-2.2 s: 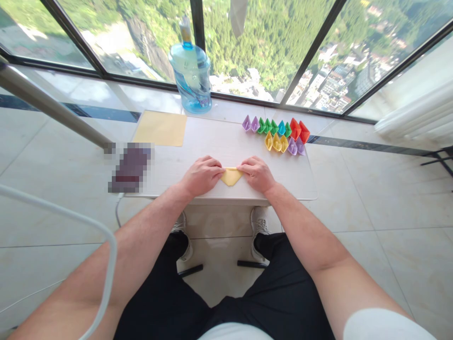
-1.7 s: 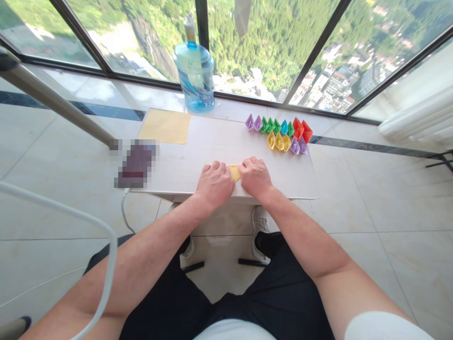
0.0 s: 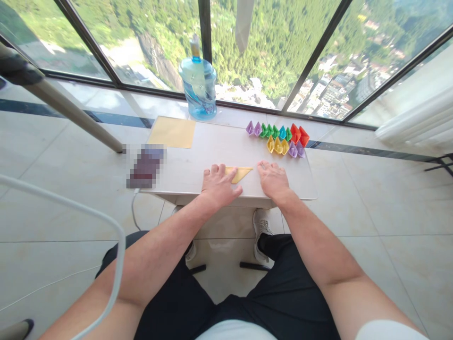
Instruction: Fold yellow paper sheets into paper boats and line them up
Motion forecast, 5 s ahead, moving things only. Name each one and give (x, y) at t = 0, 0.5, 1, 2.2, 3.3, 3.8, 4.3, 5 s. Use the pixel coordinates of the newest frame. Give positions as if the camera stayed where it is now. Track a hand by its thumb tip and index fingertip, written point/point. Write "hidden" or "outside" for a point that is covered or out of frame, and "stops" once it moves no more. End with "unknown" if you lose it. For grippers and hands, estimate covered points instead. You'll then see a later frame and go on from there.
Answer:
folded yellow paper: (237, 174) (233, 176) (234, 174) (228, 151) (233, 159) (233, 160) (233, 159) (237, 153)
left hand: (241, 186)/(236, 169) (241, 186)/(235, 169) (236, 185)/(222, 166) (239, 153)/(232, 149) (239, 156)/(237, 154) (240, 157)/(237, 153) (240, 158)/(237, 153) (241, 160)/(241, 151)
right hand: (262, 174)/(256, 163) (241, 181)/(236, 172) (255, 172)/(254, 170) (232, 161)/(233, 163) (231, 161)/(234, 162) (232, 162)/(234, 162) (234, 162)/(234, 162) (237, 159)/(236, 160)

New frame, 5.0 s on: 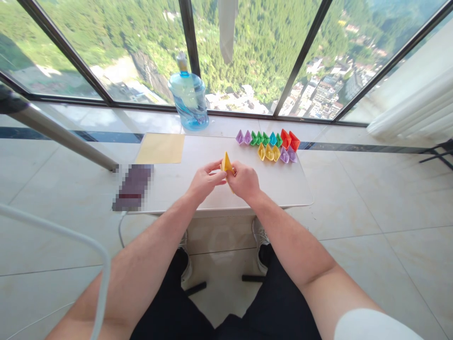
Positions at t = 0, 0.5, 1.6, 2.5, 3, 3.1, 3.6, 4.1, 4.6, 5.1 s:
folded yellow paper: (226, 164) (230, 172) (225, 175) (224, 175) (218, 167) (215, 165) (217, 171) (210, 166) (223, 171) (225, 177)
left hand: (230, 172)/(230, 162) (229, 177)/(231, 164) (220, 175)/(226, 167) (217, 160)/(219, 158) (212, 163)/(212, 157) (209, 162)/(209, 158) (212, 158)/(213, 163) (203, 153)/(202, 160) (223, 169)/(216, 157) (228, 168)/(224, 167)
right hand: (227, 171)/(227, 171) (229, 169)/(230, 174) (229, 173)/(224, 162) (229, 171)/(220, 164) (228, 167)/(229, 154) (223, 172)/(221, 163) (215, 192)/(207, 183) (215, 174)/(215, 174) (227, 163)/(226, 165) (226, 165)/(224, 167)

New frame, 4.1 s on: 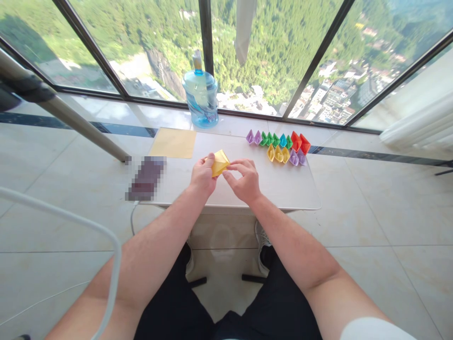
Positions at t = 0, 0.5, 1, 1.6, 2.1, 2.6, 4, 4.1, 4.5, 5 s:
folded yellow paper: (220, 163) (233, 169) (234, 174) (234, 177) (233, 173) (234, 175) (234, 175) (234, 175) (233, 177) (228, 173)
left hand: (214, 150)/(212, 157) (234, 167)/(227, 155) (239, 166)/(233, 165) (236, 166)/(232, 170) (235, 166)/(231, 167) (236, 167)/(233, 168) (235, 163)/(232, 164) (235, 164)/(232, 164) (234, 164)/(230, 166) (224, 160)/(222, 163)
right hand: (224, 171)/(225, 171) (237, 161)/(236, 163) (236, 163)/(234, 165) (236, 165)/(235, 167) (233, 164)/(234, 166) (233, 166)/(232, 163) (235, 164)/(236, 165) (234, 164)/(236, 165) (233, 166)/(234, 166) (232, 168)/(234, 164)

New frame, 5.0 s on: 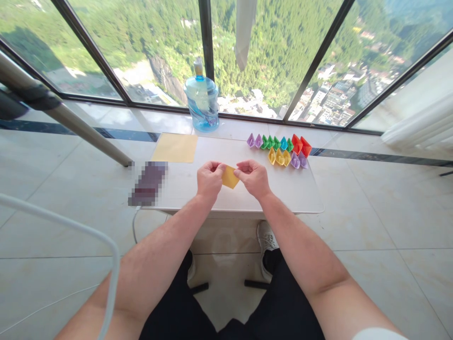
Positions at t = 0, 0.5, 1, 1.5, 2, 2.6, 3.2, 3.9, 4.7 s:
folded yellow paper: (229, 177) (226, 171) (232, 167) (235, 161) (228, 162) (232, 171) (225, 172) (227, 174) (229, 175)
left hand: (225, 164)/(223, 167) (217, 160)/(216, 164) (224, 161)/(221, 167) (227, 162)/(222, 168) (219, 163)/(213, 168) (236, 171)/(234, 167) (236, 170)/(231, 167) (239, 172)/(233, 171) (241, 172)/(237, 170)
right hand: (233, 172)/(236, 168) (228, 175)/(232, 175) (237, 167)/(239, 170) (233, 167)/(237, 166) (226, 171)/(228, 174) (231, 174)/(229, 173) (235, 170)/(235, 168) stops

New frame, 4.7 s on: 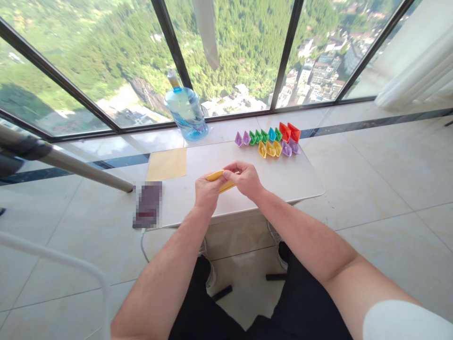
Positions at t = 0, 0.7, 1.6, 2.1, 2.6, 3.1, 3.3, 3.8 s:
folded yellow paper: (221, 179) (223, 180) (220, 179) (226, 176) (228, 172) (229, 177) (231, 178) (225, 170)
left hand: (232, 174)/(228, 173) (232, 174)/(227, 172) (228, 172)/(224, 170) (233, 178)/(228, 175) (225, 175)/(221, 170) (228, 178)/(223, 177) (228, 179)/(224, 178) (223, 176)/(216, 166)
right hand: (223, 172)/(223, 172) (226, 170)/(227, 170) (224, 171)/(228, 173) (230, 166)/(233, 169) (230, 165)/(237, 170) (232, 165)/(235, 169) (234, 164)/(237, 169) (234, 165)/(239, 162)

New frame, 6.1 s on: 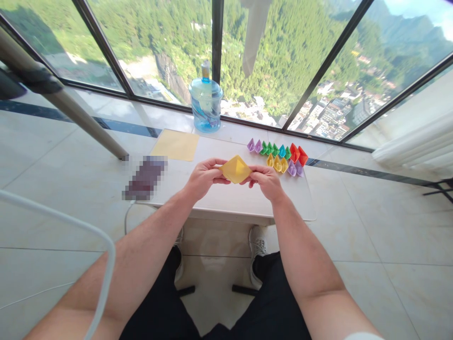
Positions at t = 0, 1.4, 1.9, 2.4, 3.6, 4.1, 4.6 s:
folded yellow paper: (236, 170) (233, 170) (235, 168) (238, 167) (232, 169) (230, 167) (227, 162)
left hand: (227, 173)/(229, 164) (233, 172)/(225, 168) (237, 172)/(228, 169) (232, 169)/(226, 172) (234, 172)/(229, 173) (232, 170)/(225, 172) (227, 169)/(226, 168)
right hand: (250, 175)/(241, 170) (240, 176)/(238, 176) (233, 172)/(234, 171) (237, 169)/(238, 171) (235, 171)/(239, 176) (239, 167)/(241, 173) (230, 170)/(230, 167)

